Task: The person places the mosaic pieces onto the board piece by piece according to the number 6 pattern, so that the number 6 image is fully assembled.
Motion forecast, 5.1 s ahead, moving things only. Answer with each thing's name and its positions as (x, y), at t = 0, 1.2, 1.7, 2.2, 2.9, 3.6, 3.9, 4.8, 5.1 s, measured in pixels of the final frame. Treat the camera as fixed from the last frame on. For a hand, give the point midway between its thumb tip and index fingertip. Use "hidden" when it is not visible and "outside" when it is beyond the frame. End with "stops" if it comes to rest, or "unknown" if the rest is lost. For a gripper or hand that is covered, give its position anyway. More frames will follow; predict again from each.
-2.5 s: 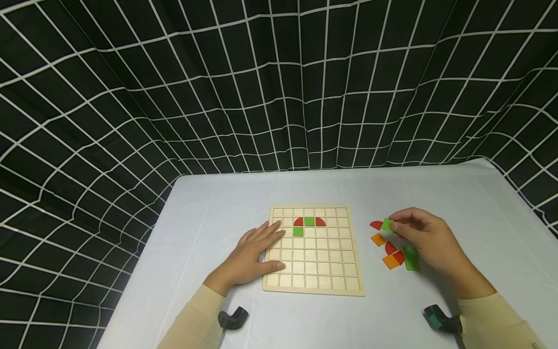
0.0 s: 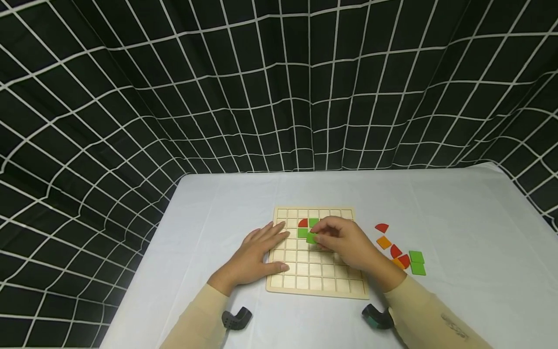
green square tile: (311, 238) (302, 246) stops
right hand: (318, 237) (308, 244) (308, 241) (309, 241) (308, 241) (312, 226) (316, 220) (331, 212) (334, 214)

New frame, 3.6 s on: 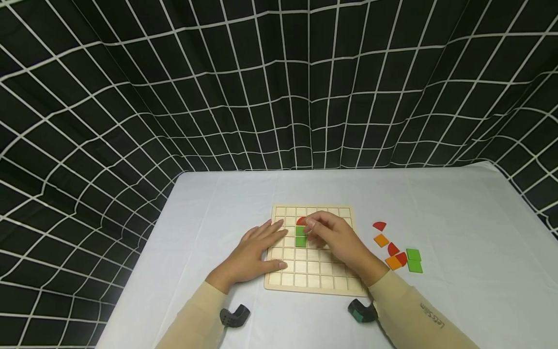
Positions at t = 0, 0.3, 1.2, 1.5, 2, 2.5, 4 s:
right hand: (310, 224) (315, 218) (330, 210) (333, 212) (345, 213) (362, 210) (398, 217)

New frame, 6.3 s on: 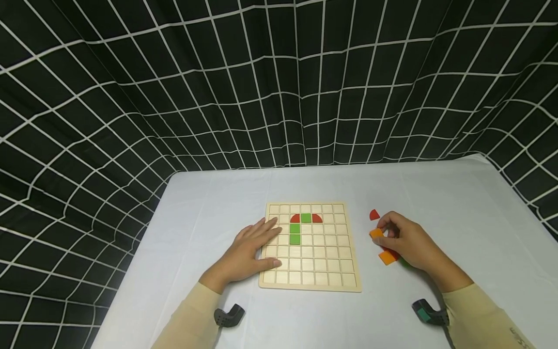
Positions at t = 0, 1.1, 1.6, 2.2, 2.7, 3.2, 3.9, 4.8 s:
orange square tile: (377, 234) (379, 229) (375, 229) (367, 231) (359, 233) (345, 240) (323, 241) (308, 232)
right hand: (382, 234) (383, 226) (380, 225) (373, 228) (367, 231) (352, 238) (329, 240) (315, 230)

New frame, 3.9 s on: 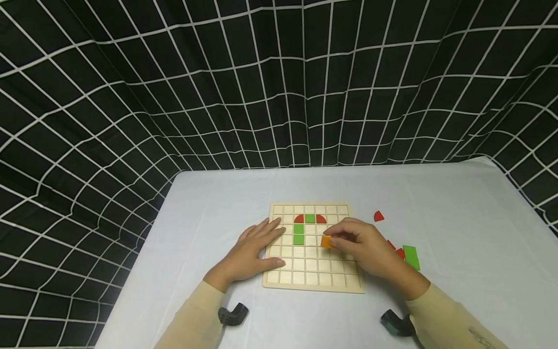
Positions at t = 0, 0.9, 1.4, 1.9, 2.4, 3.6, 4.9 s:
orange square tile: (327, 241) (312, 232) (311, 236) stops
right hand: (333, 240) (319, 230) (318, 234) (316, 238) (317, 238) (316, 237) (332, 209)

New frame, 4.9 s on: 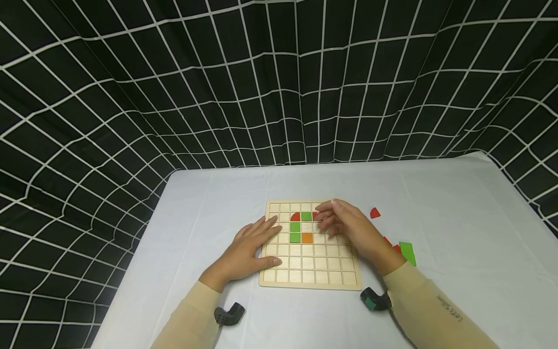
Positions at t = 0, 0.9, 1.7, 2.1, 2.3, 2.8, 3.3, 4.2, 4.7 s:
right hand: (328, 207) (364, 184) (380, 180) (378, 187) (378, 189) (376, 203) (375, 211) stops

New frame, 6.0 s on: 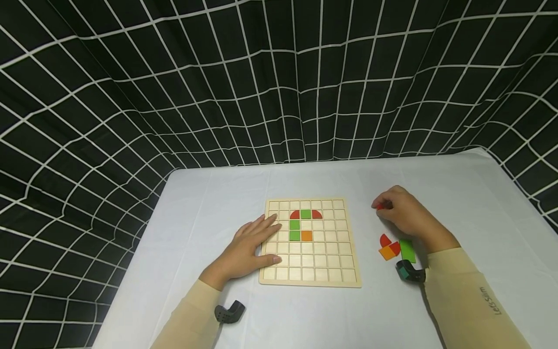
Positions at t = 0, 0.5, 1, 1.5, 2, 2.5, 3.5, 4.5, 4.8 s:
red quarter-circle tile: (381, 206) (380, 204) (381, 200) (382, 197) (376, 202) (371, 201) (355, 207) (334, 219) (330, 221)
right hand: (381, 211) (381, 205) (386, 195) (384, 199) (380, 199) (376, 198) (359, 204) (340, 218) (336, 221)

